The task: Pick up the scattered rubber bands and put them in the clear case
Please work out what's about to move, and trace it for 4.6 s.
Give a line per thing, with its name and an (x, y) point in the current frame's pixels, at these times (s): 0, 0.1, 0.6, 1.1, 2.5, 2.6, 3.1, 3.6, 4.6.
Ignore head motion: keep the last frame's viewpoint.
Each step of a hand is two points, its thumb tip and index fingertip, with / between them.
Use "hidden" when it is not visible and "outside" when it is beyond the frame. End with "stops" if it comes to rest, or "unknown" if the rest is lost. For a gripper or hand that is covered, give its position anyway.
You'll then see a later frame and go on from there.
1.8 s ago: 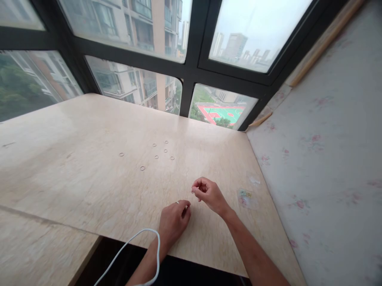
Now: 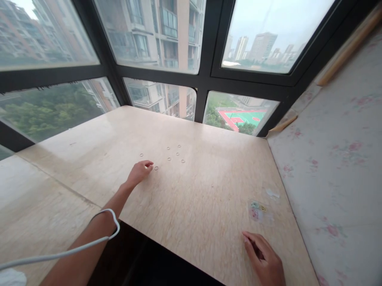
small rubber band: (156, 168) (156, 168) (156, 170) (200, 183) hidden hidden hidden hidden hidden
small rubber band: (183, 161) (183, 161) (183, 161) (183, 161) (183, 161) (183, 161) (183, 161) (184, 163) (194, 169)
left hand: (152, 166)/(153, 166) (154, 166)/(155, 166) (155, 171)/(153, 172) (202, 181)/(198, 182) (200, 195)/(201, 196) (194, 195)/(197, 196) (190, 195)/(193, 197) stops
right hand: (246, 240)/(242, 237) (246, 240)/(242, 237) (246, 240)/(242, 236) (246, 240)/(240, 238) (242, 234)/(237, 233) (233, 223)/(229, 223) (186, 163)/(182, 159) (187, 162)/(185, 163) (194, 168)/(195, 170)

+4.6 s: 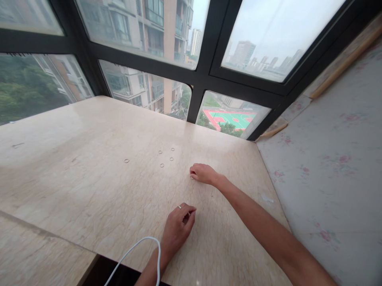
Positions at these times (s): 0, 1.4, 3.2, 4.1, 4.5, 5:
small rubber band: (191, 176) (274, 225) hidden hidden hidden hidden
small rubber band: (162, 165) (162, 165) (160, 170) (243, 199) (271, 225) hidden
left hand: (193, 212)/(196, 214) (196, 211)/(194, 209) (160, 171)/(159, 172) (248, 199)/(244, 199) (270, 223)/(274, 228) (228, 202)/(227, 201)
right hand: (192, 175)/(193, 177) (278, 225)/(275, 224) (243, 244)/(239, 243) (246, 242)/(240, 243) (247, 243)/(243, 246) (246, 241)/(241, 242)

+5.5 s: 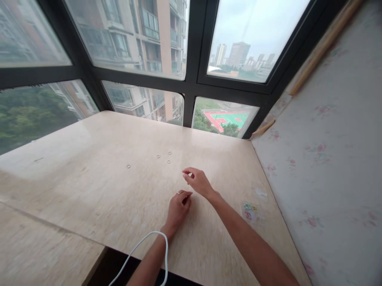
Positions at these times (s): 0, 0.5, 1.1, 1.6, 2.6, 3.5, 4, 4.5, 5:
small rubber band: (169, 162) (169, 161) (177, 167) (215, 190) hidden hidden hidden hidden hidden
small rubber band: (158, 156) (158, 156) (158, 156) (158, 156) (158, 156) (158, 156) (159, 158) (173, 163) (219, 186)
left hand: (188, 199)/(194, 196) (187, 198)/(192, 195) (187, 197)/(192, 195) (188, 196)/(191, 194) (190, 199)/(192, 197) (156, 156)/(157, 156) (159, 158)/(157, 160) (174, 162)/(170, 165) (221, 186)/(220, 185)
right hand: (184, 175)/(181, 174) (168, 162)/(170, 158) (175, 166)/(176, 167) (216, 190)/(216, 188) (276, 228)/(272, 228) unknown

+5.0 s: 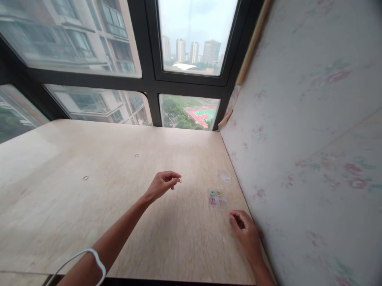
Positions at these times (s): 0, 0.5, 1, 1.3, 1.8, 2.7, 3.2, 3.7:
small rubber band: (180, 180) (224, 201) hidden hidden hidden hidden hidden hidden
small rubber band: (136, 156) (136, 156) (136, 156) (136, 156) (136, 156) (135, 162) (155, 177) (194, 203)
left hand: (180, 180)/(181, 179) (220, 200)/(224, 202) (198, 193)/(202, 192) (166, 197)/(172, 196) (156, 198)/(161, 196) (155, 197)/(160, 195) (154, 194)/(159, 193) (154, 193)/(158, 192)
right hand: (232, 216)/(230, 216) (234, 215)/(231, 216) (234, 215)/(232, 216) (215, 212)/(214, 212) (143, 163)/(140, 159) (138, 166)/(137, 167) (155, 170)/(157, 177) (194, 202)/(194, 204)

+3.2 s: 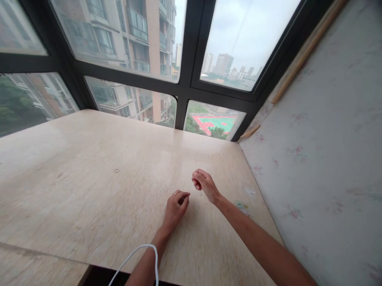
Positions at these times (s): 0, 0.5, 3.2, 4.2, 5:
small rubber band: (193, 180) (232, 212) hidden hidden hidden
small rubber band: (116, 170) (116, 170) (142, 173) (252, 212) hidden
left hand: (187, 197)/(191, 196) (189, 196)/(190, 195) (145, 170)/(141, 172) (253, 212)/(254, 209) (220, 194)/(222, 195)
right hand: (194, 173)/(195, 180) (234, 211)/(232, 213) (264, 230)/(260, 229) (269, 229)/(260, 228) (275, 226)/(267, 226)

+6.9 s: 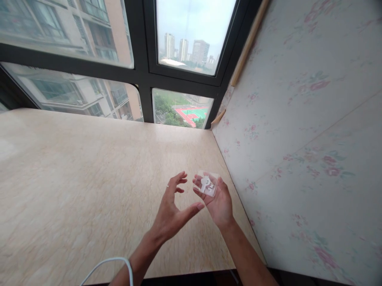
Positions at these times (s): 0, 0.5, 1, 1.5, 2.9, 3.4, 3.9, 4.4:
clear plastic case lid: (208, 184) (204, 196) (202, 191) (213, 190) stops
left hand: (199, 203)/(186, 173) (206, 211)/(193, 179) (211, 203)/(192, 178) (207, 193)/(200, 183) (212, 199)/(208, 182) stops
right hand: (220, 176)/(205, 172) (216, 206)/(212, 181) (208, 211)/(213, 185) (216, 201)/(218, 180) (218, 198)/(216, 181) (218, 199)/(216, 182) (219, 200)/(215, 183) (219, 201)/(215, 186)

